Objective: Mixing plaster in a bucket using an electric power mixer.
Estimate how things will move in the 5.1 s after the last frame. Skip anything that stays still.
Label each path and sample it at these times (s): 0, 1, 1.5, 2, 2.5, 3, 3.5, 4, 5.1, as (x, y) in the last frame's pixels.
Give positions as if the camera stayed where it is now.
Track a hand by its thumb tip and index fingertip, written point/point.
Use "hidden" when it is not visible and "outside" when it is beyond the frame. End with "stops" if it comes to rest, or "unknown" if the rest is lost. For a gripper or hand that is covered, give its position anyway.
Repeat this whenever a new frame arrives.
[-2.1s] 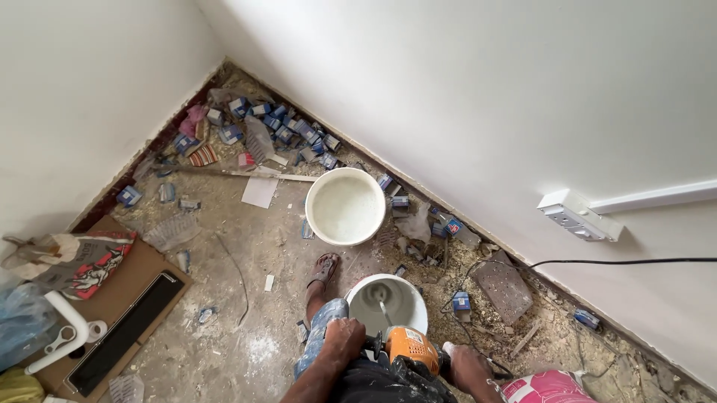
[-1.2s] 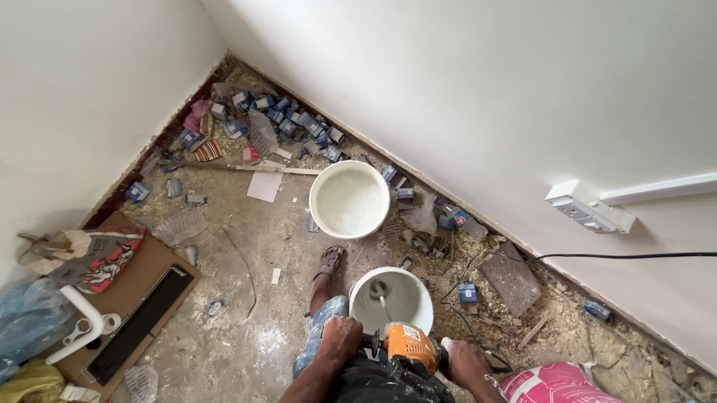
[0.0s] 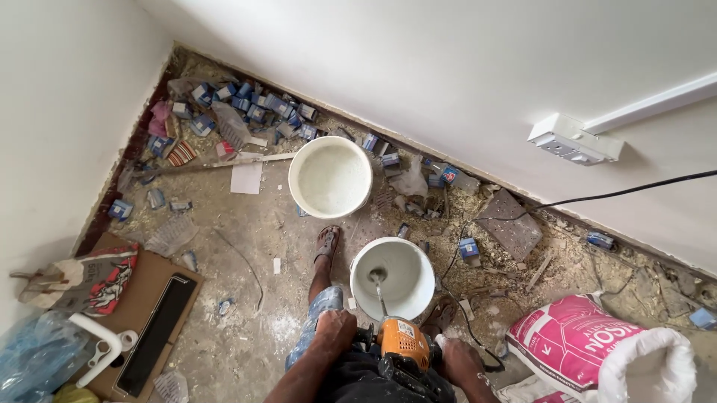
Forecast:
orange electric power mixer: (403, 340) (406, 344) (409, 338) (408, 333) (403, 327) (403, 321) (403, 320) (399, 321) (397, 327)
right hand: (448, 355)/(449, 351) (450, 353)/(457, 361) (458, 351)/(464, 350) (459, 350)/(464, 341) (451, 338)/(458, 332) (455, 331)/(459, 323) (452, 332)/(456, 325) (450, 330)/(451, 322) (447, 332)/(449, 330)

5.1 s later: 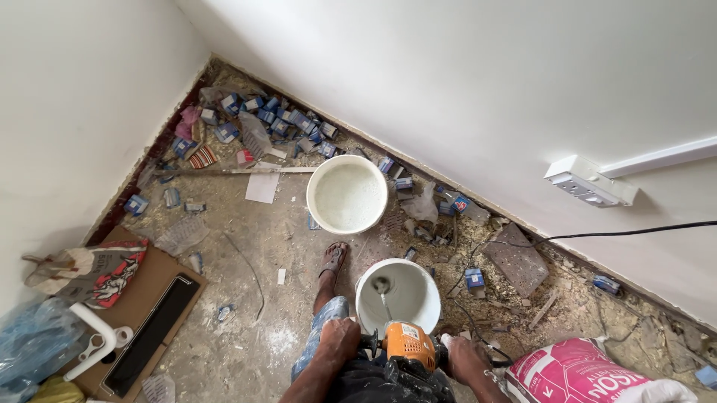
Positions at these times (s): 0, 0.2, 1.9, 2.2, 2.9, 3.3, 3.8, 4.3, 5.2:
orange electric power mixer: (408, 343) (407, 343) hidden hidden (388, 328) (413, 356) (418, 358) (423, 353) (427, 345)

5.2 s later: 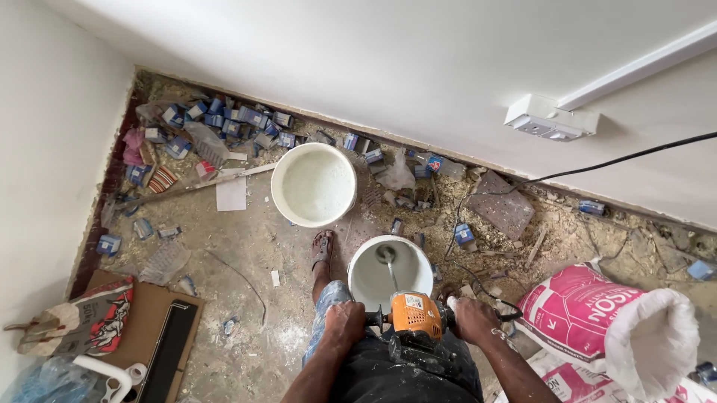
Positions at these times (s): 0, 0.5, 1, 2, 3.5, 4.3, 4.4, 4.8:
orange electric power mixer: (414, 315) (419, 320) (421, 331) (414, 341) (402, 319) stops
left hand: (359, 316)/(358, 318) (362, 320)/(360, 321) (365, 324)/(363, 323) (358, 331)/(355, 330) (346, 329)/(344, 330) (348, 326)/(346, 327) stops
right hand: (465, 319)/(467, 314) (471, 330)/(474, 324) (473, 344)/(475, 341) (461, 348)/(465, 350) (451, 316)/(455, 308) (458, 319)/(461, 311) (458, 319)/(462, 311) (445, 328)/(453, 320)

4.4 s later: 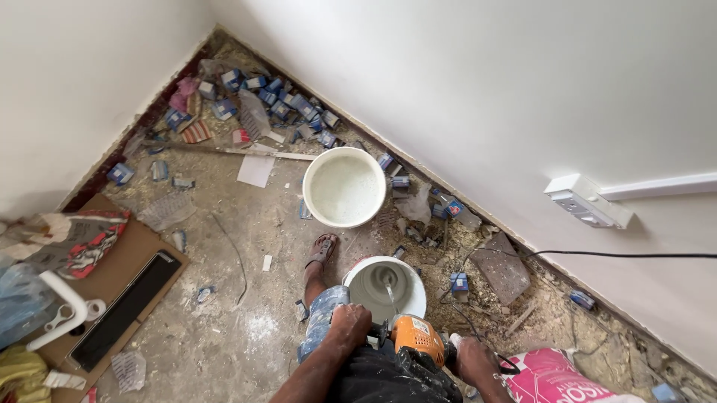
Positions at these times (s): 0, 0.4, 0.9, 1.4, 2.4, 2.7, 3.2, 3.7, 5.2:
orange electric power mixer: (418, 338) (420, 339) (416, 348) (412, 353) (405, 359) (406, 356) (404, 347) (403, 340) (407, 336)
right hand: (464, 356)/(469, 350) (454, 359)/(463, 354) (458, 378)/(462, 377) (453, 390)/(457, 384) (446, 389)/(449, 384) (449, 385)/(451, 378) (450, 368)/(451, 364) (449, 355)/(450, 353) (452, 352)/(460, 347)

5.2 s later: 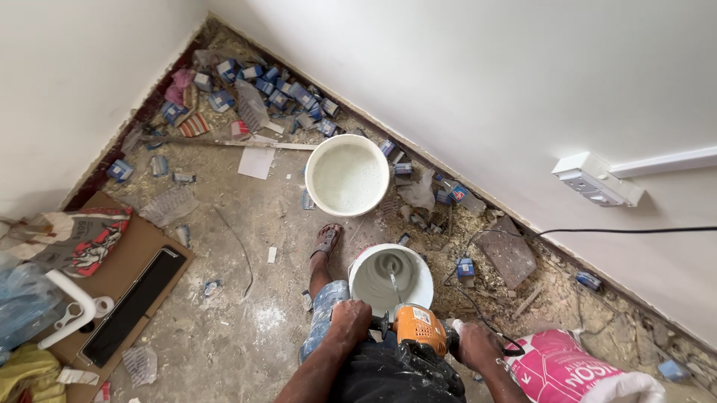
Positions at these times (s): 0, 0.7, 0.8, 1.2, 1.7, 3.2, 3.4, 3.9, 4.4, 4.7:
right hand: (464, 341)/(472, 336) (466, 355)/(471, 348) (464, 355)/(470, 353) (462, 365)/(468, 360) (458, 371)/(463, 365) (455, 351)/(460, 347) (454, 347)/(457, 343) (454, 338)/(459, 330) (460, 330)/(464, 324) (461, 330)/(465, 323)

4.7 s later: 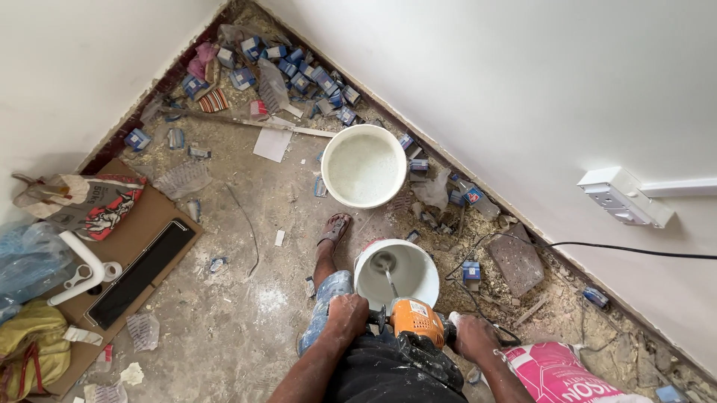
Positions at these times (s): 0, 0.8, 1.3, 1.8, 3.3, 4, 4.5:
orange electric power mixer: (417, 320) (420, 320) (421, 324) (421, 328) (412, 338) (412, 334) (410, 331)
right hand: (463, 336)/(469, 329) (466, 338)/(474, 332) (466, 344)/(473, 345) (465, 356)/(472, 352) (458, 371)/(461, 369) (457, 365)/(458, 361) (457, 356)/(459, 350)

